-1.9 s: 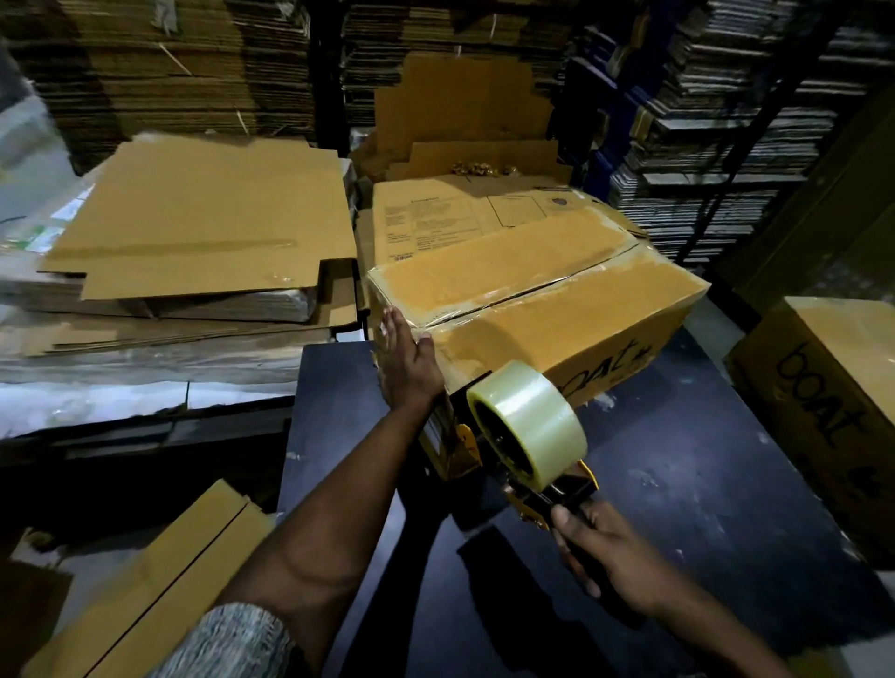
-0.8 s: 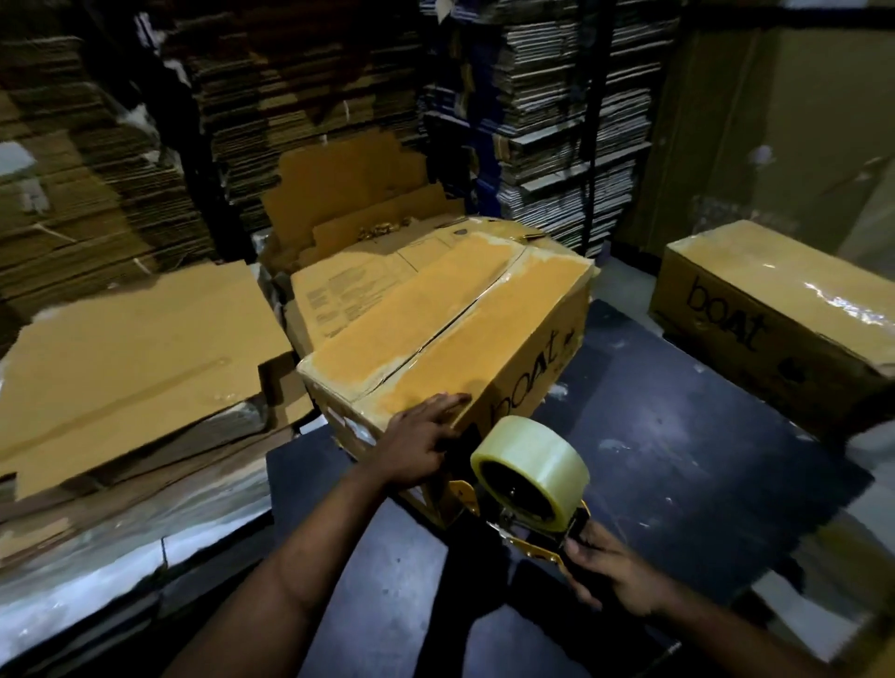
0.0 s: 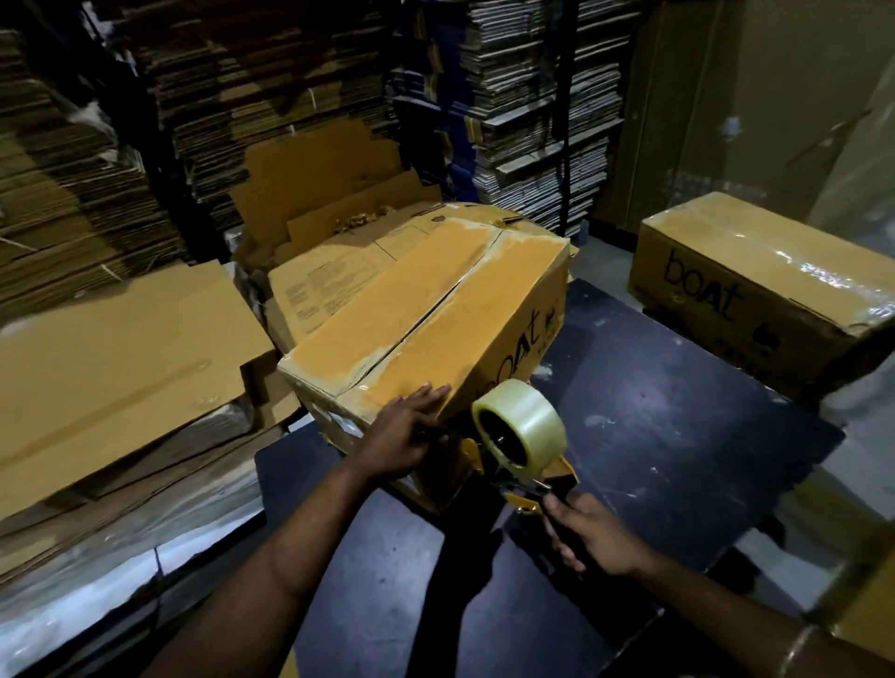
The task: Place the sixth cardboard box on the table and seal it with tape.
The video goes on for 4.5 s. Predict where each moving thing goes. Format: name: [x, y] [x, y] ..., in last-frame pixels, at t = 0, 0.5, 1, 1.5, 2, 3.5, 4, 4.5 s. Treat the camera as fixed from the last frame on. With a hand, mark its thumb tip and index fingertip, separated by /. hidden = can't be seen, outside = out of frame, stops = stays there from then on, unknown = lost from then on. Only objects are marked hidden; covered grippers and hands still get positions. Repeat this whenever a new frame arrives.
boAt printed cardboard box: [431, 333] [430, 336] [431, 336] [428, 389] [455, 443] [489, 396] [478, 400] [465, 405]
yellow tape dispenser with clear tape roll: [522, 454] [560, 416] [573, 379] [538, 356] [494, 359] [685, 268] [670, 260] [657, 266]
left hand: [437, 441]/[451, 433] [439, 449]/[450, 427] [444, 444]/[441, 366] [412, 501]/[424, 422] [363, 515]/[382, 506] [562, 279]/[569, 276] [552, 255]/[546, 269] [551, 272]/[533, 279]
right hand: [543, 498]/[557, 539] [575, 466]/[578, 501] [589, 430]/[578, 465] [553, 402]/[551, 457] [516, 404]/[526, 453] [707, 296]/[736, 341] [692, 283]/[688, 335] [677, 285]/[673, 338]

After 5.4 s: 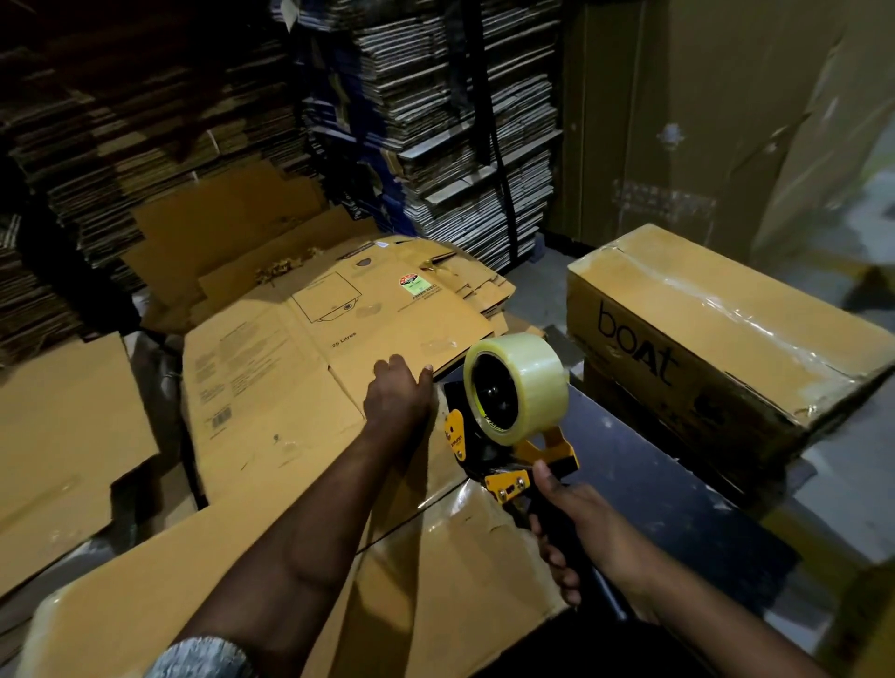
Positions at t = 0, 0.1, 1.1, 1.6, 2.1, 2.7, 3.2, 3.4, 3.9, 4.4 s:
boAt printed cardboard box: [322, 573] [319, 574] [334, 595] [319, 594] [288, 618] [273, 598] [257, 611] [269, 623] [280, 631] [280, 626]
yellow tape dispenser with clear tape roll: [510, 425] [509, 424] [625, 571] [650, 604] [652, 605] [616, 532] [636, 558] [647, 593] [677, 635] [660, 623]
left hand: [428, 367]/[407, 378] [433, 372]/[425, 388] [432, 383]/[425, 390] [460, 433]/[461, 409] [509, 482]/[528, 489] [516, 484]/[512, 475] [529, 498]/[524, 510] [533, 491]/[539, 492] [566, 524]/[558, 530] [569, 522]/[571, 525]
right hand: [532, 463]/[534, 531] [528, 462]/[534, 530] [681, 673]/outside outside outside [662, 607]/outside [693, 654]/outside outside outside outside

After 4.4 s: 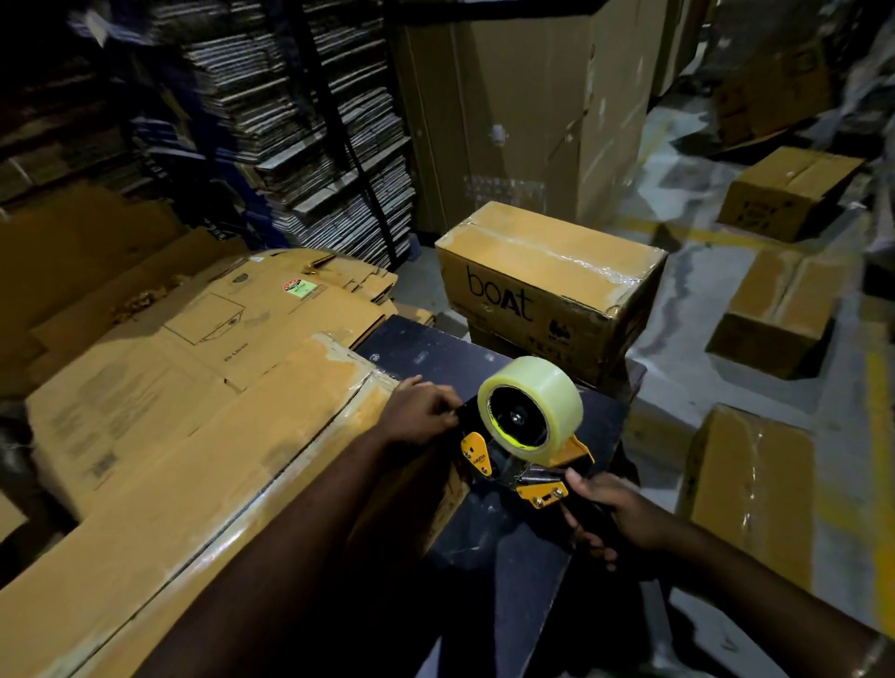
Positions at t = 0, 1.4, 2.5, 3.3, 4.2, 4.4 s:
boAt printed cardboard box: [238, 524] [257, 498] [268, 492] [274, 469] [259, 466] [271, 465]
yellow tape dispenser with clear tape roll: [529, 439] [509, 387] [490, 389] stops
left hand: [463, 409]/[466, 413] [466, 412]/[454, 420] [446, 377]/[453, 360] [325, 322]/[321, 334] [330, 327]/[316, 344] [317, 317]/[320, 324]
right hand: [563, 476]/[571, 531] [527, 422]/[553, 423] [469, 376]/[465, 357] [422, 400]/[403, 384] [399, 405]/[394, 372] [416, 385]/[409, 376]

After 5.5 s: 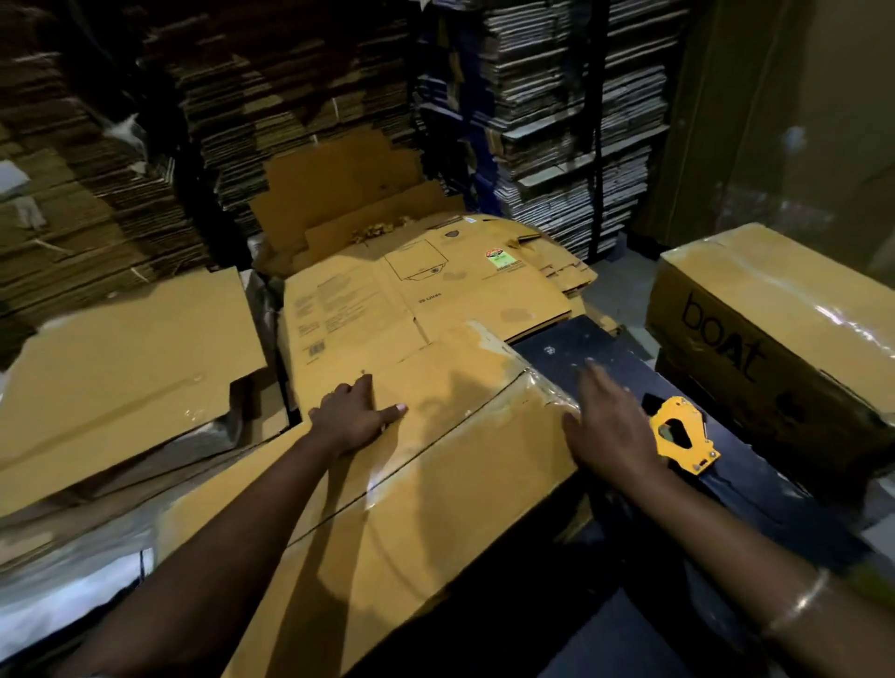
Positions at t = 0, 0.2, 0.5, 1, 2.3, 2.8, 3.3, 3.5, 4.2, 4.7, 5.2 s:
boAt printed cardboard box: [385, 496] [367, 512] [344, 532] [346, 536] [340, 541] [347, 551] [346, 550] [343, 547] [352, 538] [363, 530] [338, 540]
left hand: [406, 405]/[365, 378] [366, 432]/[360, 402] [367, 533]/[375, 473] [361, 559]/[364, 490] [238, 648]/[254, 558] [173, 658]/[211, 585] [174, 641]/[138, 605] [169, 632]/[152, 592] [149, 557]/[168, 545] [139, 526]/[158, 521] [130, 557]/[150, 544]
right hand: [563, 409]/[577, 362] [481, 427]/[497, 374] [459, 444]/[485, 385] [454, 445]/[478, 385] [307, 576]/[365, 476] [239, 626]/[304, 516] outside/[204, 632] outside/[197, 637] outside/[198, 638] outside/[196, 638] outside/[208, 632]

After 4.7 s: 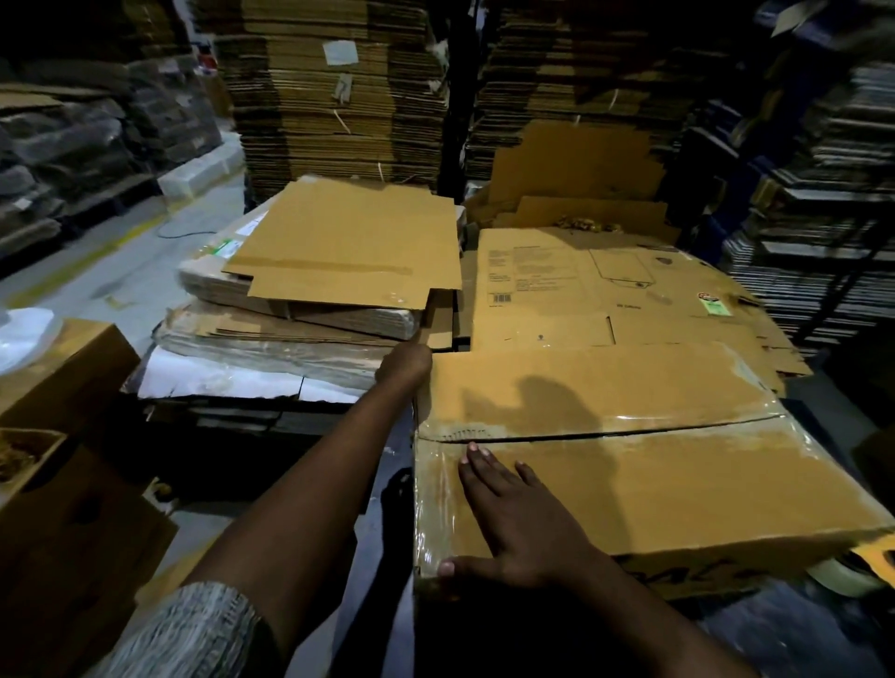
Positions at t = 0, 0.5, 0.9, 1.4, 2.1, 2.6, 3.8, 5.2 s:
boAt printed cardboard box: [629, 454] [612, 449] [589, 458] [658, 470] [772, 477] outside outside outside
left hand: [413, 350]/[414, 356] [407, 368]/[417, 368] [434, 430]/[408, 439] [541, 468]/[528, 424] [654, 478]/[599, 399] outside outside outside
right hand: [439, 566]/[463, 451] [471, 532]/[470, 453] [578, 492]/[570, 470] [658, 502]/[661, 485] [716, 506]/[758, 464] outside outside outside

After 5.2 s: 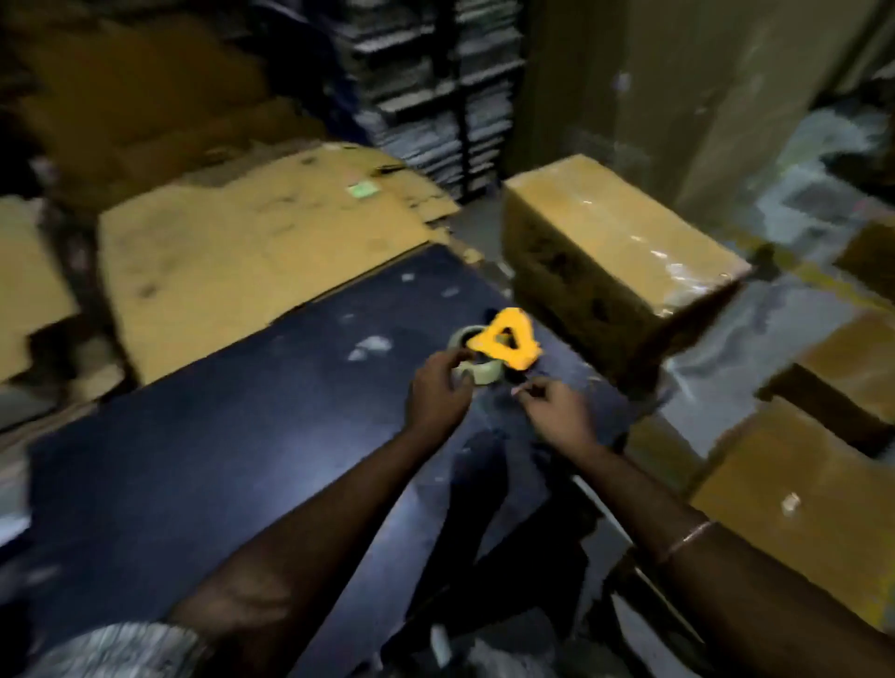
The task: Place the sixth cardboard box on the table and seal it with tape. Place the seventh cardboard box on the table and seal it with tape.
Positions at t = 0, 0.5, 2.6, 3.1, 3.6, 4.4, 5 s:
plain-topped cardboard box: hidden outside outside hidden outside [52, 542] [148, 473]
left hand: [466, 373]/[469, 360] outside outside unknown
right hand: [513, 396]/[519, 409] [72, 654]/[76, 660] outside outside outside [296, 419]/[317, 376] [385, 352]/[394, 338]

